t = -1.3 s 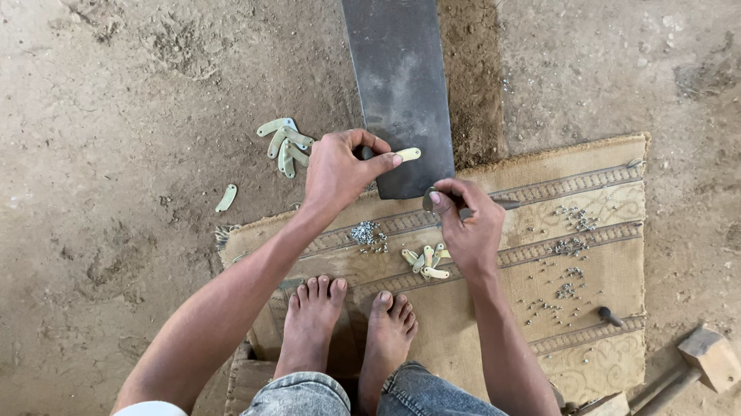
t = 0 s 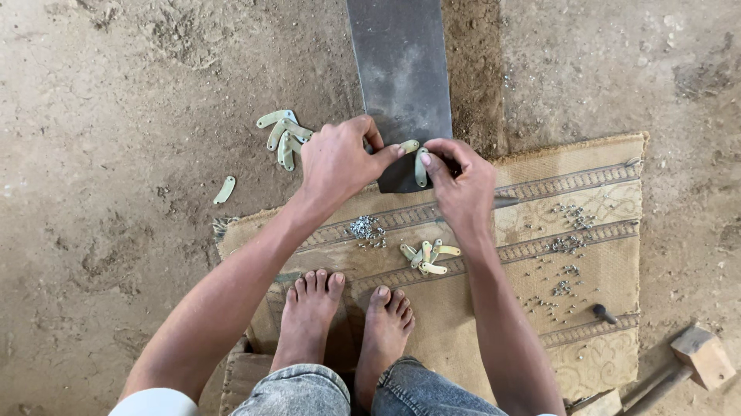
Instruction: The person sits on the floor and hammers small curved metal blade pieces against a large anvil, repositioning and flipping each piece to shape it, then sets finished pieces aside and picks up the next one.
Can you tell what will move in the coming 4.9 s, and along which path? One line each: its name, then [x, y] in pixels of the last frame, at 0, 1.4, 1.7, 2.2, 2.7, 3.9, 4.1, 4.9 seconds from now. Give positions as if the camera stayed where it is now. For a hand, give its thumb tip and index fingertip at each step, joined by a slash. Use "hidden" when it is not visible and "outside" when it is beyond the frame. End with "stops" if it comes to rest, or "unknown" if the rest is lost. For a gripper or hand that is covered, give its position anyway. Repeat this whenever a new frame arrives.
wooden-handled cross-peen hammer: [505, 203] hidden [486, 224] [676, 224] [455, 195] [469, 189] [456, 174] [480, 181]
short dark steel punch: [368, 146] [437, 139] [430, 128] [367, 141] hidden hidden hidden hidden
curved brass-colored plate: [421, 168] [418, 165] [418, 165] [418, 150] [417, 160] [420, 157] [419, 159] [418, 152]
left hand: [401, 152]/[372, 151] [434, 149]/[446, 124] [433, 133]/[447, 117] [429, 165]/[356, 109] [424, 174]/[361, 112] [423, 173]/[361, 113] [427, 172]/[364, 108] [425, 168]/[365, 103]
right hand: [425, 157]/[427, 144] [613, 305]/[643, 267] [479, 281]/[492, 269] [544, 304]/[550, 296] [461, 265]/[474, 254] [479, 249]/[493, 240] [506, 238]/[523, 233] [481, 247]/[490, 244]

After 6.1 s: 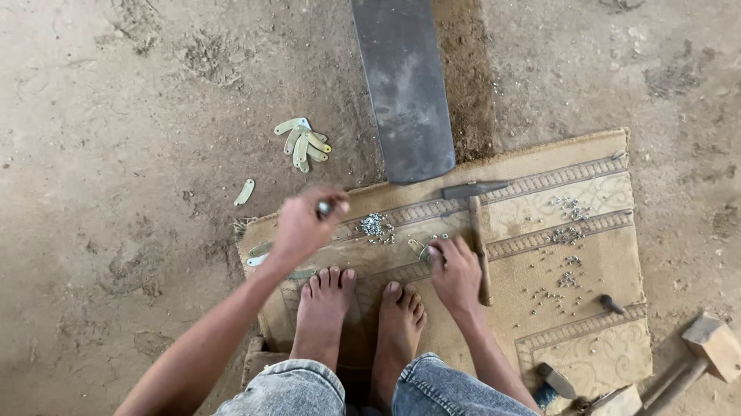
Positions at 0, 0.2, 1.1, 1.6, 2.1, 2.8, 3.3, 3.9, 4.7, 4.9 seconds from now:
short dark steel punch: [325, 208] [347, 243] [298, 271] [352, 161] [357, 162] [357, 161] [363, 157] [349, 172] [282, 168] [289, 161]
curved brass-colored plate: hidden hidden hidden hidden hidden [441, 235] [429, 184] [422, 165] stops
left hand: [343, 206]/[345, 198] [364, 242]/[364, 232] [302, 272]/[300, 263] [384, 163]/[374, 159] [393, 169]/[383, 166] [396, 169]/[385, 166] [399, 168]/[372, 169] [376, 162]/[366, 155] [305, 172]/[302, 160] [308, 167]/[299, 145]
right hand: [433, 250]/[434, 244] [403, 236]/[402, 230] [415, 158]/[418, 142] [412, 256]/[420, 249] [434, 248]/[437, 237] [444, 240]/[445, 234] [441, 193]/[440, 188] [429, 177]/[440, 175] [448, 262]/[450, 256] [445, 261]/[448, 255]

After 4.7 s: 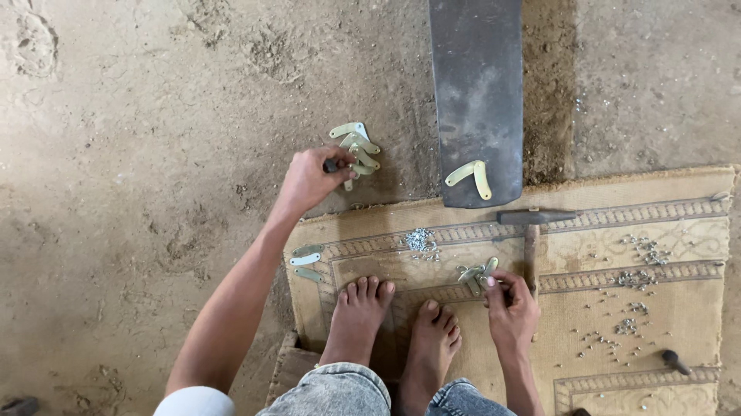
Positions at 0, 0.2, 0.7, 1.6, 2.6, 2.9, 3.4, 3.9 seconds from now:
wooden-handled cross-peen hammer: [531, 245] [531, 245] [531, 245] hidden [708, 387] [608, 249] [517, 195] [523, 224]
short dark steel punch: [332, 165] [340, 160] [321, 152] [492, 159] [431, 149] hidden hidden hidden
curved brass-colored plate: [482, 181] [482, 181] [482, 181] [482, 181] [478, 167] [475, 175] stops
left hand: [354, 172]/[353, 159] [358, 168]/[351, 144] [347, 152]/[342, 139] [484, 169]/[497, 150] [490, 187]/[424, 127] [489, 191]/[427, 129] stops
right hand: [490, 281]/[493, 274] [487, 280]/[491, 274] [498, 286]/[503, 279] outside [572, 337]/[585, 326] [536, 290]/[541, 287] [560, 269]/[587, 259] [514, 282]/[527, 275]

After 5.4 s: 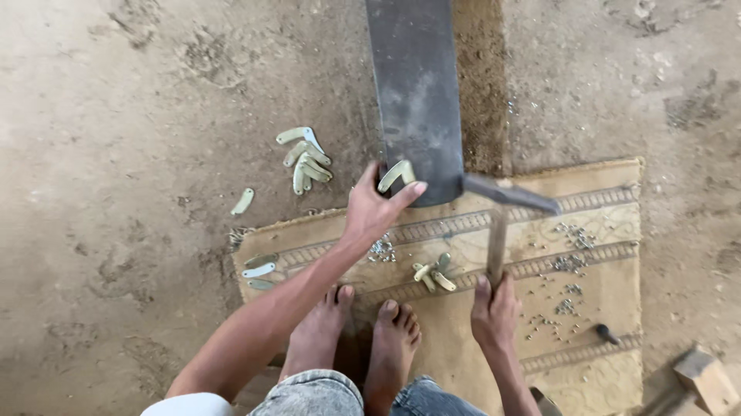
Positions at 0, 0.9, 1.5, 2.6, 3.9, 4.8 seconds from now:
wooden-handled cross-peen hammer: [499, 225] [485, 246] stops
short dark steel punch: [380, 174] [217, 251] hidden [305, 265] [334, 212] [383, 183]
curved brass-colored plate: [391, 174] [310, 155] [310, 155] hidden hidden hidden
curved silvery-white plate: hidden hidden hidden [479, 267] [426, 177] [431, 180]
left hand: [417, 189]/[393, 166] [225, 249]/[234, 242] [259, 260]/[254, 258] [319, 269]/[311, 255] [365, 209]/[362, 201] [402, 183]/[412, 175]
right hand: [481, 278]/[493, 273] [388, 239]/[389, 236] [417, 183]/[424, 178] [488, 275]/[485, 265] [437, 181]/[438, 171] [440, 183]/[441, 175]

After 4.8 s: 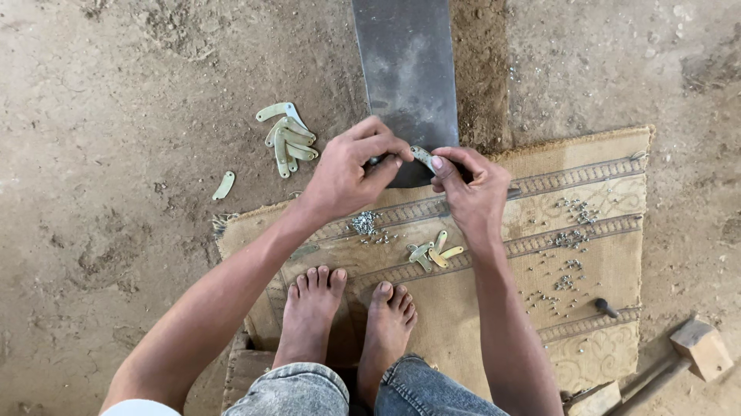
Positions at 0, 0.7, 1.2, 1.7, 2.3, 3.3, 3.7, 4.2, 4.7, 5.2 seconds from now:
wooden-handled cross-peen hammer: [513, 192] [513, 192] [486, 230] [489, 217] [512, 204] [523, 236] [465, 170] [472, 182] [489, 215] [480, 166]
short dark steel punch: [373, 162] [376, 105] [378, 66] [432, 119] [436, 126] [370, 145] stops
curved brass-colored plate: hidden [402, 170] [409, 152] [411, 151] hidden [414, 151] [414, 154] [410, 155] [415, 150] [415, 150]
left hand: [394, 161]/[405, 153] [414, 161]/[412, 140] [362, 35]/[379, 44] [425, 134]/[438, 113] [424, 141]/[440, 118] [405, 162]/[390, 138] [407, 169]/[384, 140] [408, 167]/[380, 137] stops
right hand: [435, 160]/[436, 150] [430, 157]/[433, 155] [480, 263]/[497, 260] [472, 279]/[466, 284] [488, 271]/[498, 266] [473, 260]/[477, 270] [510, 243]/[530, 239] [470, 247]/[483, 240] [480, 245]/[489, 261] [513, 231]/[535, 222]

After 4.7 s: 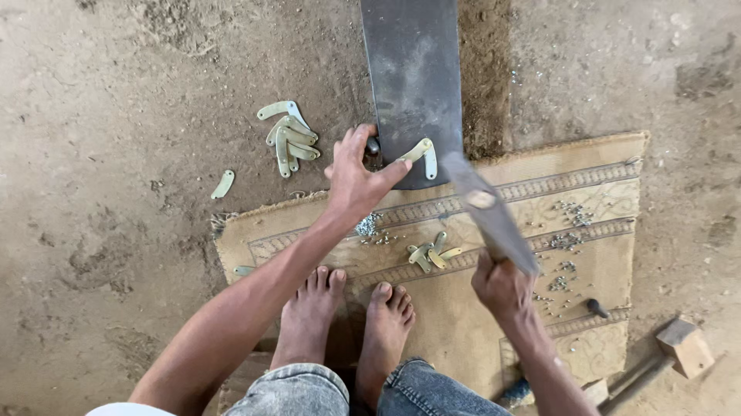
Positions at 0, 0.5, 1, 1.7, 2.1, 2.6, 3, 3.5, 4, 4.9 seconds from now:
wooden-handled cross-peen hammer: [487, 217] [482, 170] [498, 196] [469, 229] stops
short dark steel punch: [372, 146] [372, 145] [372, 150] [259, 231] [261, 231] [272, 232] [286, 254] [303, 252] [365, 259] [363, 171]
curved silvery-white plate: [431, 163] [432, 161] [429, 161] [307, 225] [305, 228] [305, 228] [305, 228] [305, 228] [305, 228] hidden
curved brass-colored plate: [416, 151] [415, 151] [412, 151] [291, 219] [290, 221] stops
curved brass-colored plate: hidden hidden hidden hidden hidden hidden hidden hidden [396, 269] [396, 177]
left hand: [408, 169]/[380, 137] [407, 167]/[382, 135] [399, 165]/[381, 143] [286, 230]/[277, 226] [286, 222]/[281, 212] [291, 227]/[288, 218] [299, 253]/[292, 247] [318, 259]/[323, 231] [393, 275]/[385, 263] [400, 178]/[396, 158]
right hand: [477, 246]/[486, 262] [513, 234]/[534, 225] [485, 266]/[486, 269] [423, 250]/[424, 238] [391, 232]/[393, 229] [426, 144]/[427, 136] [432, 248]/[429, 238] [416, 254]/[417, 245] [402, 267]/[399, 253] [455, 176]/[457, 164]

